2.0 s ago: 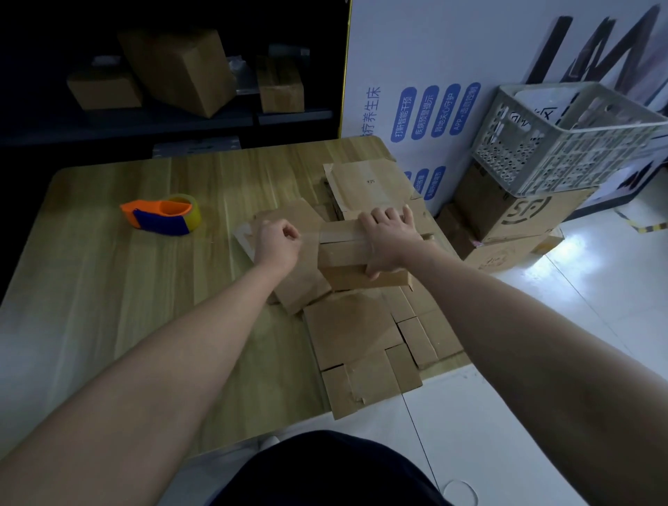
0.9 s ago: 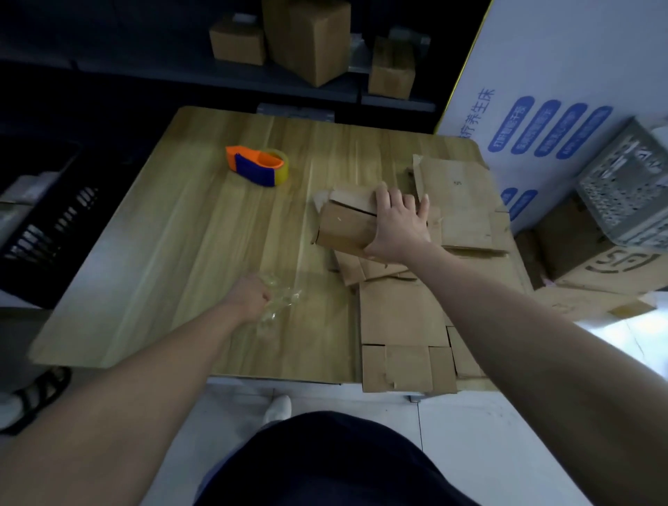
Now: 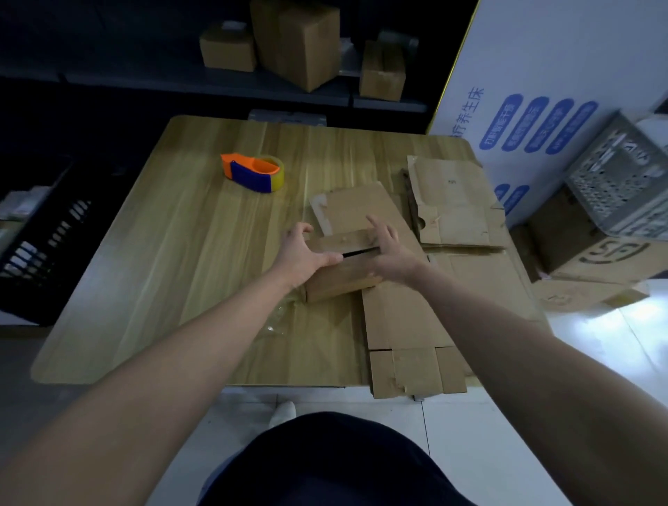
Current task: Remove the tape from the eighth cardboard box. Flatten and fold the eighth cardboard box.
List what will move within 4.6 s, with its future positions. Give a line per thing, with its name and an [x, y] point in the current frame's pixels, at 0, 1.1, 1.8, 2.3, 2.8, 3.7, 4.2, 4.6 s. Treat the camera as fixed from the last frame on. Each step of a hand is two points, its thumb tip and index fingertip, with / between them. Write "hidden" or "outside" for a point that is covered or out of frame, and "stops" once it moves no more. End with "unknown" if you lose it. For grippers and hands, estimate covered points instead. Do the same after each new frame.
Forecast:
small brown cardboard box: [342, 264] [360, 243] [362, 226] [357, 216] [359, 223] [355, 233] [390, 247] [390, 279]
left hand: [342, 254]/[313, 228] [339, 203]/[325, 201] [333, 216]/[322, 206] [324, 190]/[323, 202] [315, 206]/[317, 205] [333, 216]/[323, 201] [346, 258]/[362, 250] [360, 274]/[343, 265]
right hand: [362, 269]/[366, 216] [380, 225]/[393, 230] [403, 218]/[398, 220] [398, 218]/[382, 206] [400, 218]/[431, 222] [407, 215]/[414, 245] [434, 248]/[424, 245] [440, 287]/[431, 300]

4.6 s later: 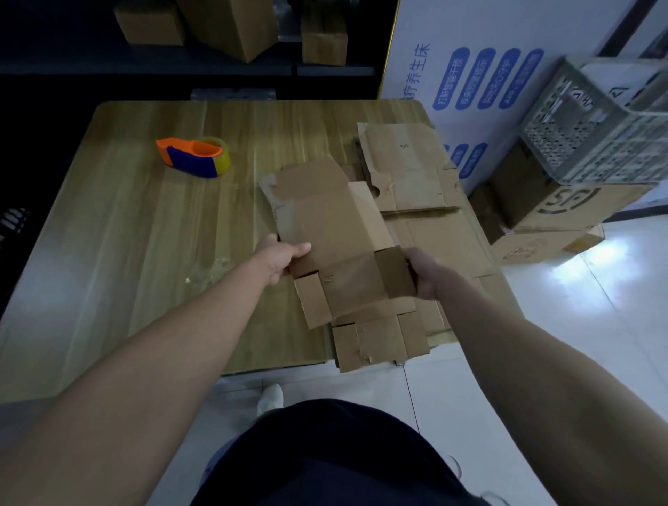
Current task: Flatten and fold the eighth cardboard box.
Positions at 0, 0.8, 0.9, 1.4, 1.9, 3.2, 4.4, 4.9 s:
small brown cardboard box: [342, 250] [353, 246] [359, 236] [362, 226] [362, 232] [368, 246] [375, 305] [369, 311]
left hand: [311, 250]/[295, 242] [319, 245]/[310, 236] [323, 220]/[318, 218] [323, 196]/[310, 201] [307, 165]/[309, 194] [331, 202]/[329, 211] [353, 287]/[328, 279] [344, 295]/[324, 292]
right hand: [391, 253]/[384, 267] [396, 252]/[397, 251] [406, 235]/[407, 244] [409, 210]/[411, 224] [418, 173]/[417, 202] [403, 194]/[406, 195] [398, 286]/[417, 281] [392, 297]/[409, 279]

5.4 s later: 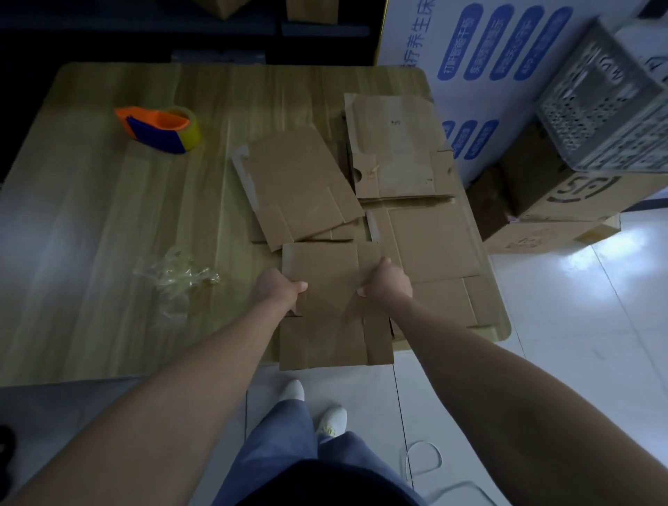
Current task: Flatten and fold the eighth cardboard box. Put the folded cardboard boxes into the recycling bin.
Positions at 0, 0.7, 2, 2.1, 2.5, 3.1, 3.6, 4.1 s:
small brown cardboard box: [335, 303] [316, 290] [316, 290] [316, 290] [316, 290] [316, 290] [316, 290] hidden
flattened brown boxes with pale edge: [297, 188] [301, 183] [305, 187] [305, 184] [302, 172] [303, 126] [380, 68] [568, 70]
flattened boxes with printed mark: [399, 146] [399, 146] [403, 139] [404, 139] [403, 134] [429, 93] [566, 51] outside
left hand: [306, 283]/[286, 286] [282, 208]/[254, 206] [290, 198]/[246, 194] [293, 197]/[267, 199] [278, 160]/[251, 175] [281, 129]/[252, 130] [355, 80]/[325, 85] [545, 74]/[515, 73]
right hand: [361, 291]/[381, 271] [344, 210]/[365, 208] [415, 169]/[450, 168] [414, 168]/[453, 169] [423, 145]/[444, 161] [449, 110]/[449, 113] [582, 81]/[579, 80] outside

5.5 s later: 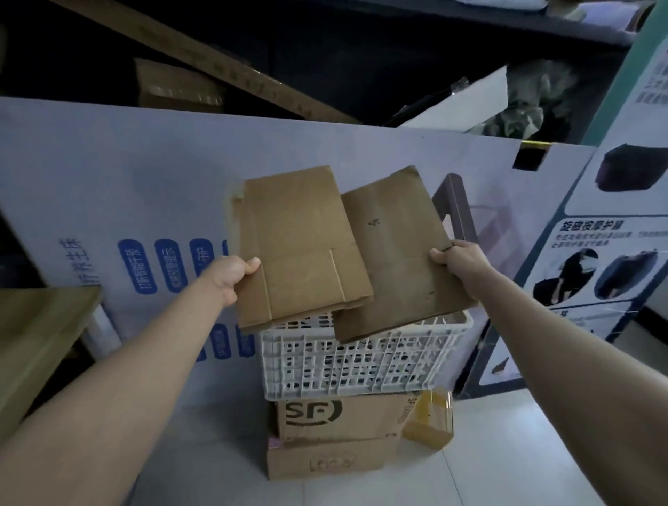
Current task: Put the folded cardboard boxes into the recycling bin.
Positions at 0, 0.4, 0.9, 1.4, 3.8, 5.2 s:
flattened brown boxes with pale edge: [299, 246] [326, 246] [348, 255] [365, 251] [335, 342] [364, 299]
flattened boxes with printed mark: [403, 256] [395, 249] [394, 285] [407, 285] [342, 365] hidden
left hand: [261, 264]/[258, 271] [295, 258]/[291, 264] [327, 269]/[319, 276] [357, 274]/[348, 275] [313, 326]/[295, 326] [234, 244]/[220, 210]
right hand: [429, 251]/[433, 250] [398, 238]/[400, 246] [387, 239]/[381, 252] [403, 236]/[406, 248] [371, 321]/[373, 328] [279, 218]/[271, 187]

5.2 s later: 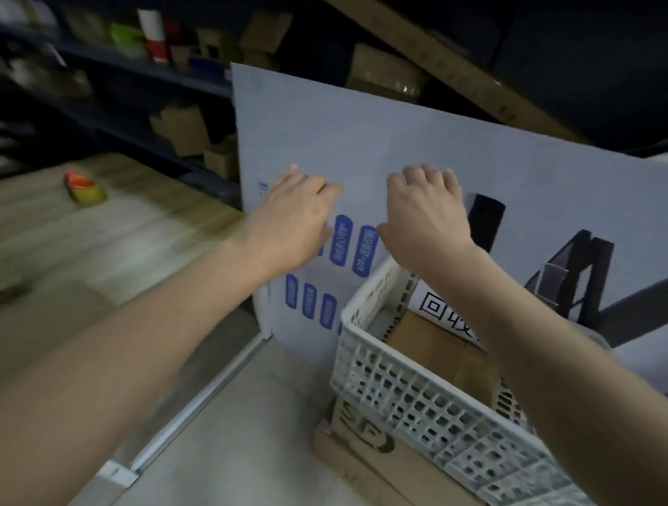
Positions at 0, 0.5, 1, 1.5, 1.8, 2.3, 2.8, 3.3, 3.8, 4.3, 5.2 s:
small brown cardboard box: hidden outside outside outside outside outside outside outside outside [120, 260] [367, 244]
flattened plain brown boxes: hidden hidden [23, 339] [23, 339] [23, 339] [23, 339] [28, 342] [30, 337] [59, 307] [182, 377] [473, 341]
left hand: [328, 226]/[332, 190] outside outside outside outside outside outside outside outside/[27, 233] [124, 242]/[141, 240] [354, 225]/[347, 228]
right hand: [387, 218]/[395, 183] [60, 188]/[67, 147] outside outside outside outside/[54, 320] [2, 348]/[56, 355] [31, 334]/[47, 351] [47, 322]/[74, 329] [196, 420]/[217, 415] [535, 371]/[536, 372]

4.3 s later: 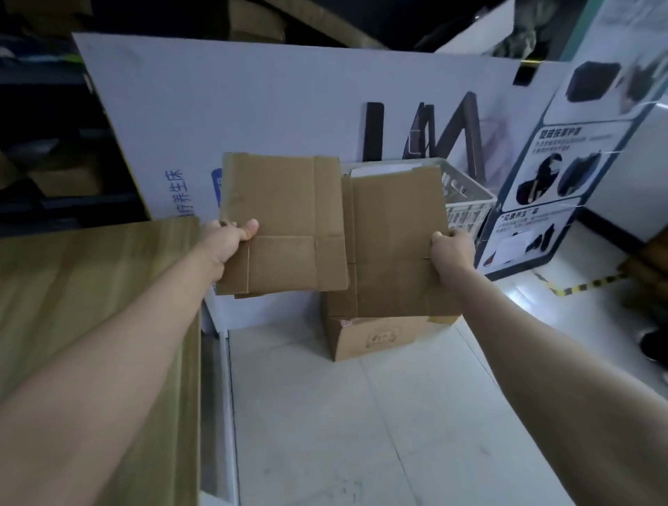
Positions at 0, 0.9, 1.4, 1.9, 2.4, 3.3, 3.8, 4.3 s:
small brown cardboard box: [284, 225] [379, 144] [407, 141] [413, 158] [416, 165] [419, 173] [405, 207] [390, 221]
flattened plain brown boxes: [395, 245] [445, 165] [443, 159] [445, 172] [442, 185] [441, 204] [428, 232] [411, 244]
left hand: [259, 219]/[243, 224] [362, 137]/[342, 148] [391, 138]/[365, 153] [397, 158]/[380, 167] [402, 167]/[376, 178] [395, 171]/[364, 196] [395, 199]/[369, 214] [378, 215]/[354, 225]
right hand: [438, 234]/[433, 235] [475, 157]/[471, 161] [464, 146]/[457, 147] [446, 154]/[442, 157] [436, 158]/[434, 160] [425, 162]/[421, 166] [414, 194]/[416, 200] [407, 212]/[408, 216]

